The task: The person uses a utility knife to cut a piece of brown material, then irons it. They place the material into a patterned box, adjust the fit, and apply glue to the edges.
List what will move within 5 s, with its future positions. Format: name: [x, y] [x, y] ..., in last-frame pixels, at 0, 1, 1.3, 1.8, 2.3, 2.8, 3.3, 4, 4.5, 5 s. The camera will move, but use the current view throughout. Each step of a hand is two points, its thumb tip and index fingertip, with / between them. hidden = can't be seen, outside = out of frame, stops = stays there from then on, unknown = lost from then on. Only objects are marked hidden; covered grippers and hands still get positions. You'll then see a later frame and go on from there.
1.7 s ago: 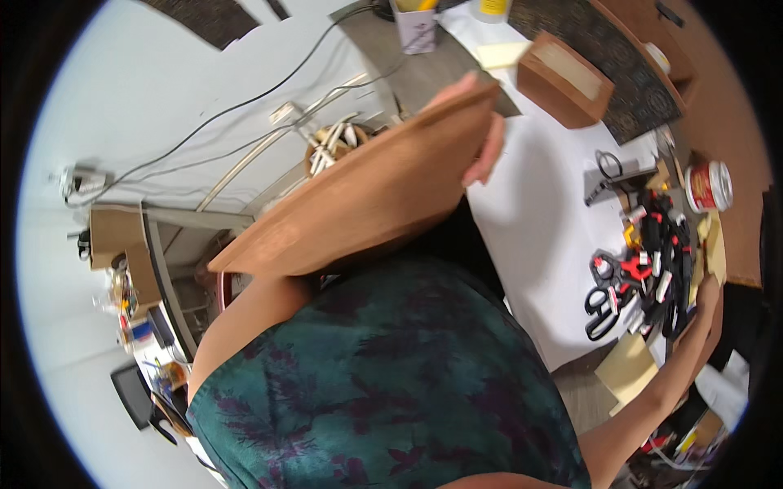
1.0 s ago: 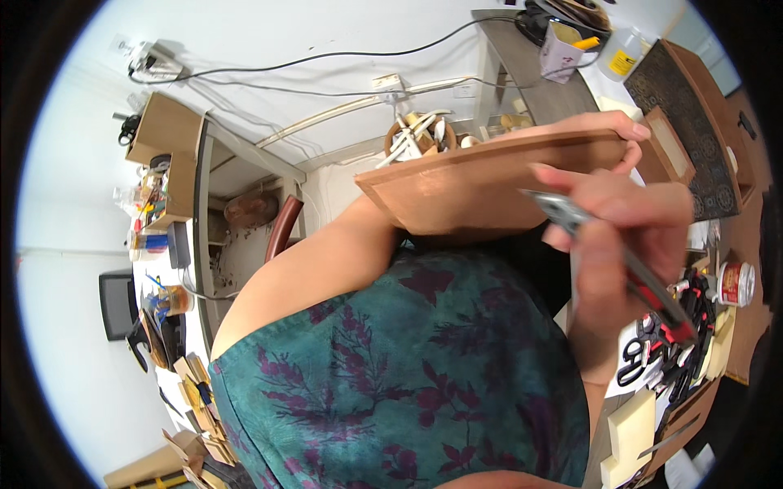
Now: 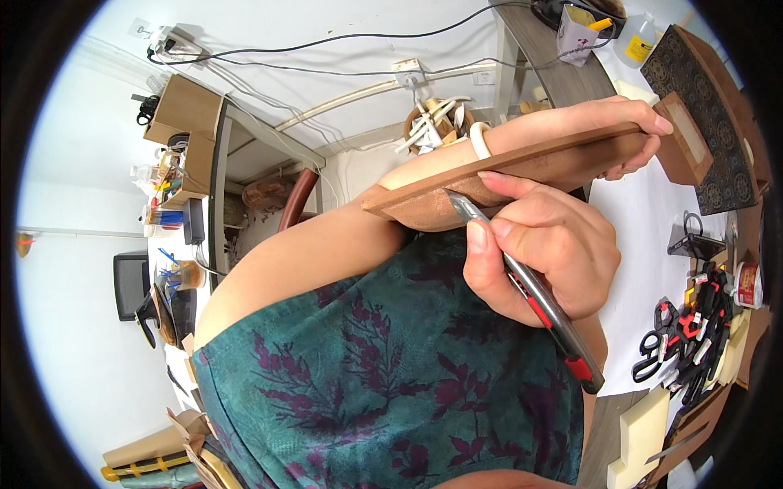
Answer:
grey and red utility knife: [532, 291] [541, 294] [546, 295] [542, 302] [547, 297] [546, 301] [553, 295] [551, 292] [540, 295] [534, 300]
left hand: [637, 132]/[650, 161] [653, 132]/[627, 176] [646, 139]/[629, 179] [627, 176]/[676, 153] [648, 157]/[644, 170] [655, 139]/[627, 174] [644, 147]/[644, 170] [630, 163]/[676, 143] stops
right hand: [467, 220]/[503, 240] [478, 223]/[512, 237] [476, 219]/[514, 242] [485, 227]/[511, 239] [487, 223]/[517, 237] [486, 227]/[518, 241] [487, 223]/[516, 233] [486, 225]/[516, 231] [482, 231]/[511, 237] [480, 240]/[508, 240]

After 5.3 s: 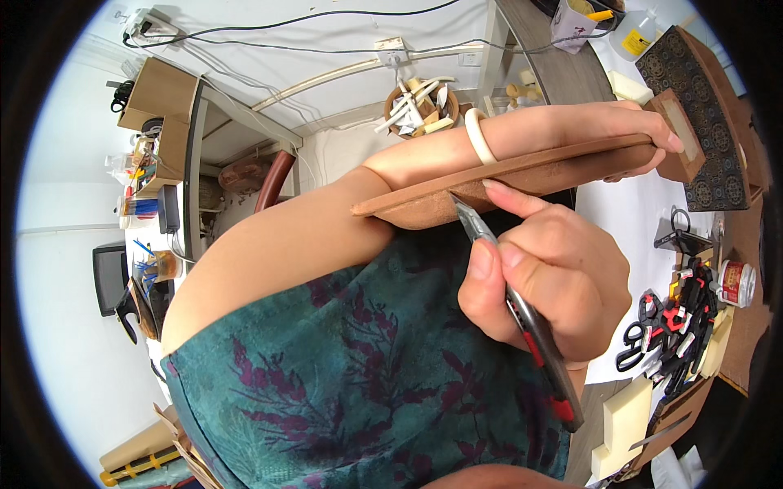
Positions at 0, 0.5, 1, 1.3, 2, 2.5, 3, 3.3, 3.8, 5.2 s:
grey and red utility knife: [526, 315] [533, 318] [544, 316] [546, 315] [524, 325] [549, 313] [551, 310] [558, 312] [560, 308] [558, 321]
left hand: [641, 165]/[680, 144] [636, 179]/[676, 152] [626, 186]/[673, 155] [644, 173]/[682, 147] [630, 154]/[674, 132] [631, 179]/[677, 148] [632, 191]/[681, 159] [644, 179]/[681, 156] [648, 173]/[674, 157] [643, 170]/[647, 173]
right hand: [468, 243]/[503, 249] [474, 234]/[505, 243] [479, 235]/[509, 244] [478, 233]/[509, 242] [460, 248]/[493, 255] [490, 230]/[522, 243] [497, 226]/[527, 238] [501, 229]/[531, 238] [497, 232]/[532, 236] [504, 241]/[540, 251]

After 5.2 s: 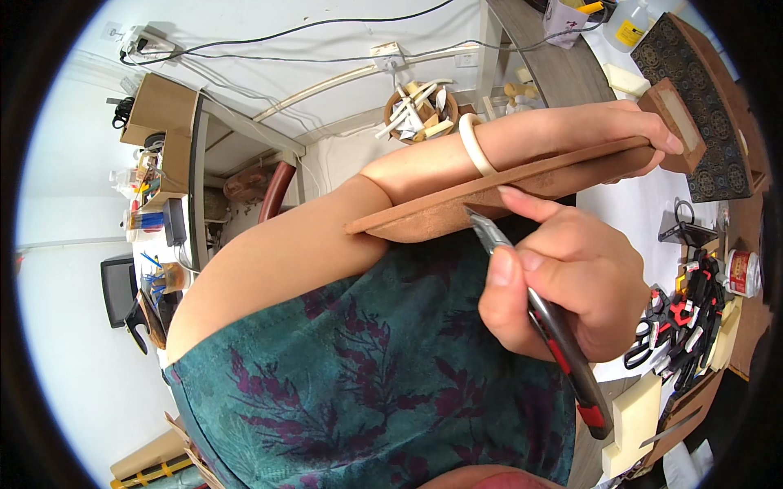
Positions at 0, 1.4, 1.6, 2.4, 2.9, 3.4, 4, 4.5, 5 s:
grey and red utility knife: [548, 325] [579, 318] [571, 304] [598, 285] [599, 282] [600, 279] [593, 279] [590, 274] [589, 269]
left hand: [636, 164]/[643, 167] [647, 142]/[626, 170] [646, 133]/[623, 165] [656, 131]/[620, 170] [657, 126]/[621, 171] [661, 131]/[628, 171] [664, 134]/[629, 176] [657, 126]/[637, 172] [662, 126]/[624, 170]
right hand: [493, 245]/[526, 255] [523, 260]/[565, 255] [530, 275]/[588, 256] [552, 207]/[586, 230] [546, 205]/[588, 230] [559, 207]/[591, 223] [558, 209]/[592, 225] [548, 212]/[591, 222] [548, 210]/[589, 216]

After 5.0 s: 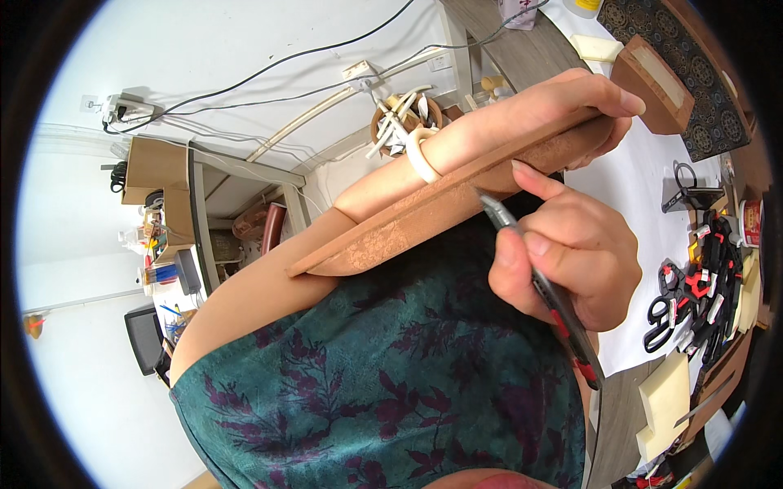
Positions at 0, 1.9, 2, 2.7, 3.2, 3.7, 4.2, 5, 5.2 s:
grey and red utility knife: [546, 289] [573, 295] [573, 295] [616, 269] [626, 271] [567, 267] [579, 273] [565, 315] [554, 316]
left hand: [629, 97]/[596, 156] [614, 85]/[587, 146] [615, 86]/[587, 148] [610, 85]/[579, 151] [611, 82]/[582, 149] [593, 85]/[566, 152] [596, 82]/[568, 147] [603, 77]/[579, 143] [609, 86]/[585, 141]
right hand: [497, 229]/[534, 233] [509, 216]/[547, 223] [506, 217]/[544, 224] [528, 195]/[560, 214] [565, 190]/[602, 203] [520, 276]/[592, 235] [529, 195]/[563, 210] [486, 309]/[541, 258] [479, 314]/[537, 261]

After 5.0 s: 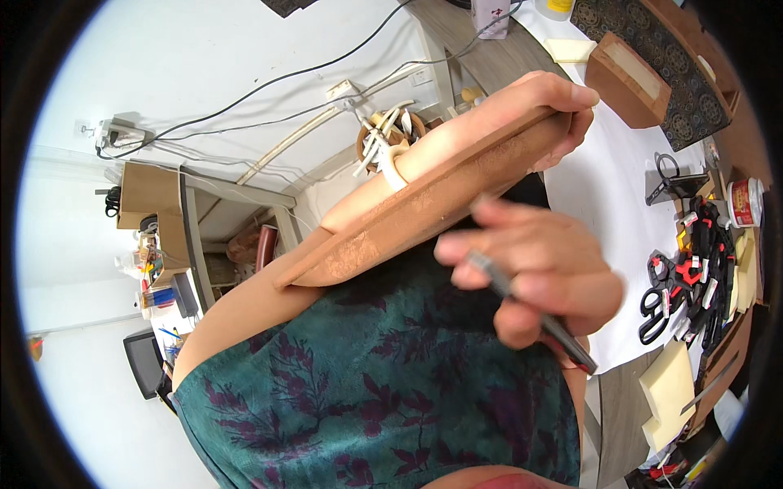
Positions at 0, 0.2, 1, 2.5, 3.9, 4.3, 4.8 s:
brown fabric-covered board: [426, 203] [424, 207] [392, 236] [384, 192] [518, 97] [512, 114] outside
grey and red utility knife: [533, 311] [522, 313] [469, 321] [438, 275] [631, 225] stops
left hand: [566, 80]/[547, 148] [572, 88]/[552, 145] [523, 162]/[554, 127] [406, 94]/[398, 129] outside outside [470, 143]/[504, 125]
right hand: [455, 309]/[500, 259] [450, 314]/[497, 261] [408, 341]/[456, 282] [373, 243]/[397, 250] [611, 200]/[639, 183] [573, 166]/[570, 126] [576, 81]/[559, 48]

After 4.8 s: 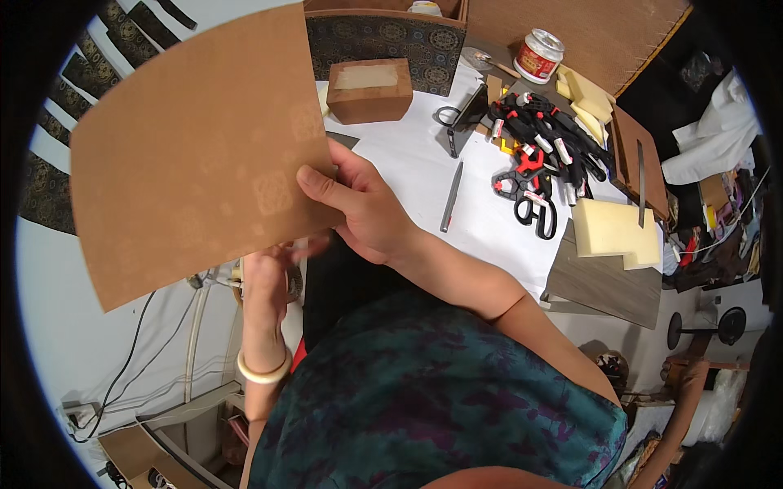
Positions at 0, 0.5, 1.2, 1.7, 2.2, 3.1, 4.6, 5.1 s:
brown fabric-covered board: [202, 159] [94, 240] [82, 264] [82, 261] [81, 289] [74, 295] [72, 325] [76, 291]
black clothes iron: [219, 65] [219, 65] [233, 76] [177, 44] [142, 106] [159, 147] [199, 98] [194, 128]
left hand: [282, 272]/[297, 233] [161, 247]/[147, 226] [114, 268]/[102, 256] [106, 268]/[92, 255] [103, 277]/[88, 263] [98, 282]/[86, 267] [117, 295]/[87, 263] [100, 333]/[78, 292]
right hand: [303, 172]/[284, 150] [349, 117]/[343, 105] [239, 52]/[220, 47] [168, 13]/[172, 2] [160, 92]/[165, 35] [198, 129]/[197, 60] [285, 136]/[280, 70] [285, 65]/[218, 77]

